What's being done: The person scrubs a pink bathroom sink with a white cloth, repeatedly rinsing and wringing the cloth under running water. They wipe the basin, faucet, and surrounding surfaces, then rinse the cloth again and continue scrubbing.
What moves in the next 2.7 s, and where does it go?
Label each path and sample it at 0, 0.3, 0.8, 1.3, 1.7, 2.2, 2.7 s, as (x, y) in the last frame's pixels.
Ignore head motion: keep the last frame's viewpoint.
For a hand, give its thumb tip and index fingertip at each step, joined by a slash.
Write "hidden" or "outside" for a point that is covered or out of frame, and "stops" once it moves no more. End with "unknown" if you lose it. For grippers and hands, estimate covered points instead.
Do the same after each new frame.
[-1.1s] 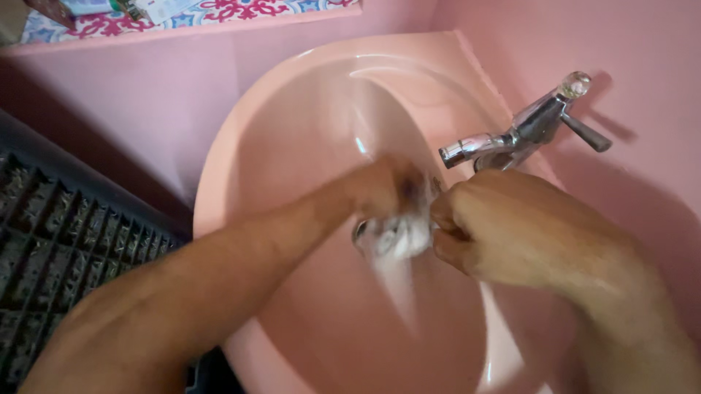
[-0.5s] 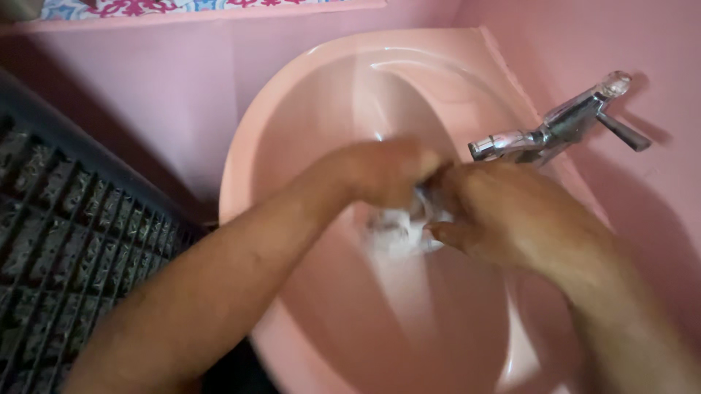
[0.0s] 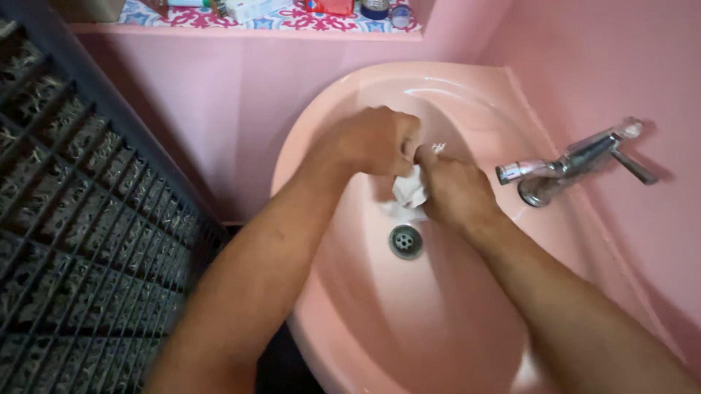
white cloth: (409, 192) (399, 150) (331, 183) (349, 120) (366, 132) (337, 141) (341, 279)
left hand: (406, 170)/(402, 146) (344, 121)/(355, 121) (331, 130)/(353, 103) (329, 184)/(325, 134) (353, 201)/(328, 139) (372, 195)/(327, 125) (368, 199)/(329, 148)
right hand: (417, 199)/(421, 159) (418, 172)/(415, 137) (335, 193)/(331, 143) (352, 143)/(364, 104) (375, 150)/(376, 111) (335, 161)/(337, 118) (311, 243)/(303, 207)

